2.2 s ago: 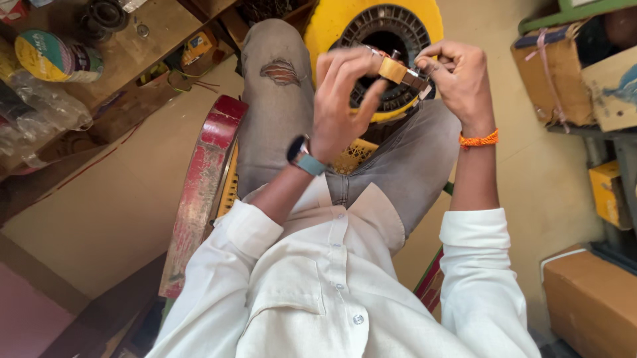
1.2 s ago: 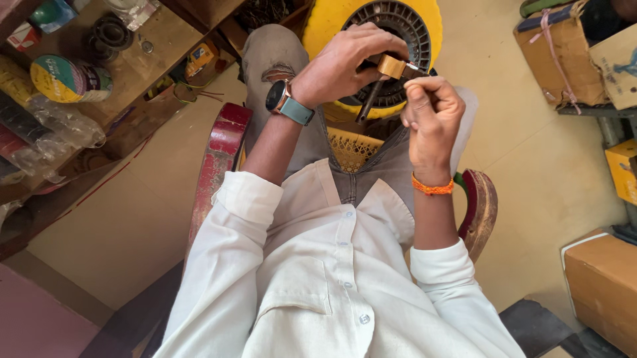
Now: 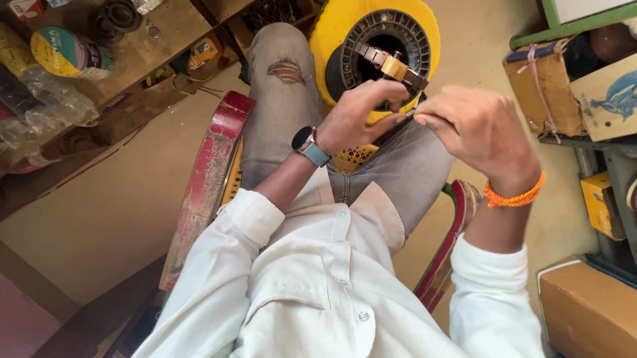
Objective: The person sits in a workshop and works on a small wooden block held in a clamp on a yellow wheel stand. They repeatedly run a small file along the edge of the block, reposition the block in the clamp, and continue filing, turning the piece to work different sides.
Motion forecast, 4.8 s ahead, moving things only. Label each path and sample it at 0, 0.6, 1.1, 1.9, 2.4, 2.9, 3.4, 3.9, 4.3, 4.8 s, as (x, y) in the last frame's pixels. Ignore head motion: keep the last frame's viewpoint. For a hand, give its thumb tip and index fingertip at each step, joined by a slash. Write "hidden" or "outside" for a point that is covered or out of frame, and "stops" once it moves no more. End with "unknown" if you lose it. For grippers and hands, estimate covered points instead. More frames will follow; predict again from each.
thin copper wire: (412, 113) (410, 50) (427, 68) (376, 113) (405, 79) (433, 45) (444, 83) (383, 114) (369, 121) (393, 85)
left hand: (400, 117)/(402, 92) (384, 74)/(373, 61) (387, 91)/(404, 53) (383, 77)/(400, 53) (374, 96)/(374, 91) (389, 70)/(376, 66) (381, 80)/(412, 26) (386, 76)/(408, 35) (383, 72)/(411, 33) (382, 112)/(384, 97)
right hand: (424, 118)/(428, 112) (419, 51)/(415, 49) (434, 66)/(433, 67) (382, 120)/(379, 110) (412, 66)/(415, 72) (438, 39)/(439, 42) (459, 81)/(451, 88) (387, 114)/(388, 111) (375, 126)/(374, 122) (400, 109)/(402, 112)

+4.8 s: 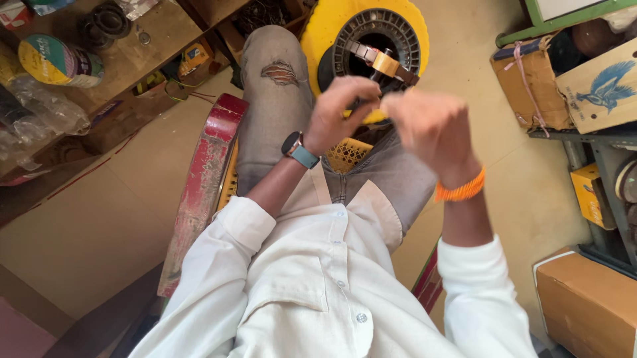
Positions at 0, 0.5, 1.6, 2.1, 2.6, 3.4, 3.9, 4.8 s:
thin copper wire: (384, 84) (407, 46) (373, 97) (375, 126) (397, 55) (377, 99) (374, 128) (397, 57)
left hand: (375, 111)/(376, 96) (380, 75)/(379, 73) (381, 83)/(405, 40) (377, 121)/(381, 109) (371, 74)/(354, 51) (374, 83)/(401, 23) (370, 132)/(378, 118) (369, 81)/(357, 71)
right hand: (392, 107)/(394, 110) (414, 44)/(413, 43) (381, 103)/(381, 100) (382, 129)/(385, 129) (406, 55)/(403, 55) (386, 107)/(383, 101) (381, 138)/(380, 132) (403, 58)/(404, 59)

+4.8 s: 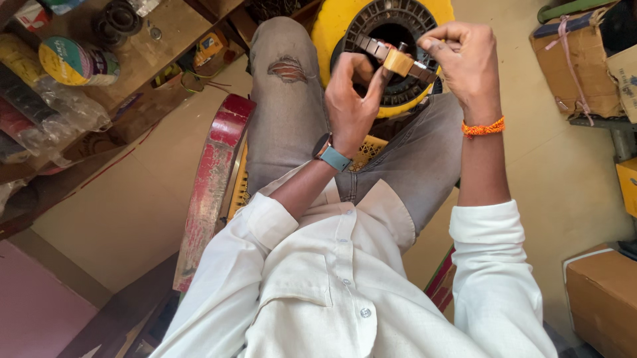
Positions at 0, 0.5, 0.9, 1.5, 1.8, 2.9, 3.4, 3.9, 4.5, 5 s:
metal rotor-like clamp with tan block and shaft: (398, 62) (393, 66) (399, 64) (405, 59) (405, 53) (394, 61) (403, 60) (407, 52) (410, 52) (398, 65)
thin copper wire: (418, 42) (439, 75) (386, 97) (402, 51) (411, 24) (418, 89) (395, 114) (404, 38) (438, 55) (435, 80)
left hand: (386, 70)/(373, 61) (392, 74)/(416, 31) (396, 73)/(422, 15) (399, 108)/(400, 95) (384, 70)/(388, 67) (393, 69)/(419, 14) (386, 105)/(407, 95) (390, 77)/(392, 67) (393, 67)/(383, 60) (393, 73)/(425, 22)
right hand: (425, 44)/(426, 44) (444, 75)/(444, 77) (391, 98)/(394, 95) (403, 123)/(407, 125) (424, 20)/(425, 23) (427, 92)/(425, 92) (397, 118)/(396, 113) (410, 39)/(421, 42) (447, 54)/(449, 56) (449, 84)/(446, 80)

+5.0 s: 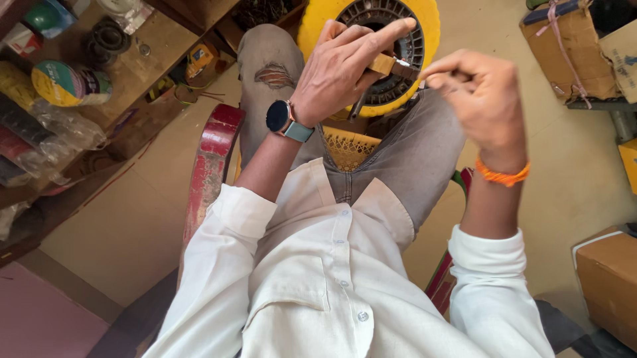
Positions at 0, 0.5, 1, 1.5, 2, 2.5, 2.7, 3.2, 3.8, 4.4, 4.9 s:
metal rotor-like clamp with tan block and shaft: (382, 64) (386, 58) (388, 52) (387, 54) (383, 64) (392, 61) (392, 57) (390, 58) (388, 65) (389, 62) (382, 53)
thin copper wire: (420, 76) (377, 109) (383, 25) (420, 43) (404, 76) (384, 118) (387, 94) (396, 28) (436, 56) (377, 102) (391, 68)
left hand: (379, 72)/(404, 20) (373, 101)/(391, 86) (376, 70)/(344, 27) (379, 66)/(366, 34) (387, 74)/(394, 15) (381, 112)/(395, 95) (388, 103)/(381, 68) (374, 70)/(350, 45) (388, 78)/(405, 31) (371, 76)/(399, 46) (375, 94)/(361, 56)
right hand: (433, 79)/(430, 75) (384, 115)/(379, 110) (401, 26)/(398, 25) (428, 44)/(426, 45) (413, 76)/(412, 78) (387, 120)/(387, 118) (402, 106)/(400, 110) (411, 28)/(408, 26) (442, 58)/(444, 59) (382, 107)/(379, 106) (398, 60)/(404, 63)

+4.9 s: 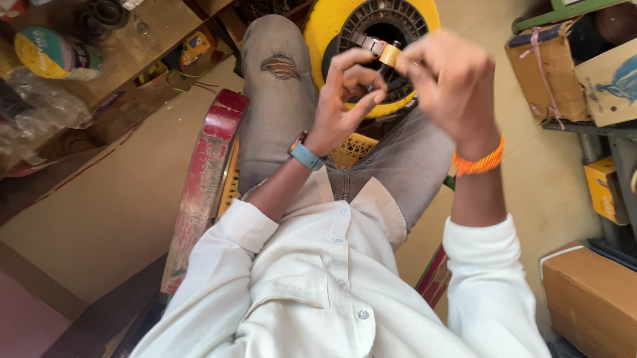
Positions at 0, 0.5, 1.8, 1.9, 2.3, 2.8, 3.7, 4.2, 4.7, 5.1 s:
thin copper wire: (396, 73) (411, 42) (378, 146) (383, 122) (406, 22) (415, 53) (397, 86) (374, 125) (400, 26) (426, 48)
left hand: (380, 96)/(370, 57) (379, 69)/(362, 43) (388, 121)/(406, 101) (387, 107)/(389, 77) (373, 72)/(352, 47) (383, 72)/(371, 60) (377, 68)/(401, 12) (379, 112)/(397, 98) (376, 75)/(351, 24) (381, 65)/(375, 26)
right hand: (407, 63)/(413, 67) (416, 42)/(417, 44) (385, 144)/(389, 140) (402, 126)/(408, 123) (414, 22)/(420, 24) (420, 52)/(423, 53) (411, 92)/(406, 88) (380, 131)/(381, 127) (410, 25)/(412, 27) (430, 44)/(434, 49)

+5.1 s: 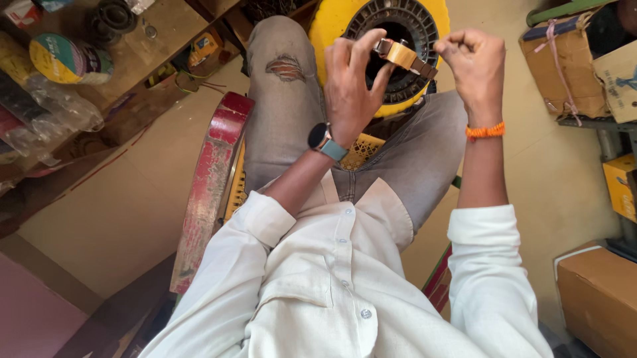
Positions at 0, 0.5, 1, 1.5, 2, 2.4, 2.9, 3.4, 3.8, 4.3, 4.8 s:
metal rotor-like clamp with tan block and shaft: (401, 56) (395, 63) (402, 59) (400, 51) (393, 50) (388, 61) (400, 58) (401, 53) (406, 52) (396, 55) (396, 55)
thin copper wire: (434, 46) (405, 83) (379, 137) (405, 31) (415, 34) (460, 50) (377, 103) (411, 59) (418, 37) (411, 47) (437, 56)
left hand: (387, 64)/(380, 25) (394, 72)/(405, 15) (389, 121)/(403, 101) (382, 68)/(355, 31) (371, 59)/(359, 22) (393, 74)/(405, 28) (392, 67)/(411, 18) (389, 88)/(382, 53) (389, 61)/(370, 30) (386, 66)/(371, 37) (390, 59)/(410, 24)
right hand: (438, 42)/(442, 46) (418, 83)/(414, 81) (385, 136)/(390, 132) (412, 28)/(415, 29) (421, 35)/(423, 37) (464, 45)/(463, 50) (380, 106)/(378, 104) (424, 64)/(427, 70) (421, 32)/(424, 31) (418, 46)/(417, 47) (447, 58)/(443, 57)

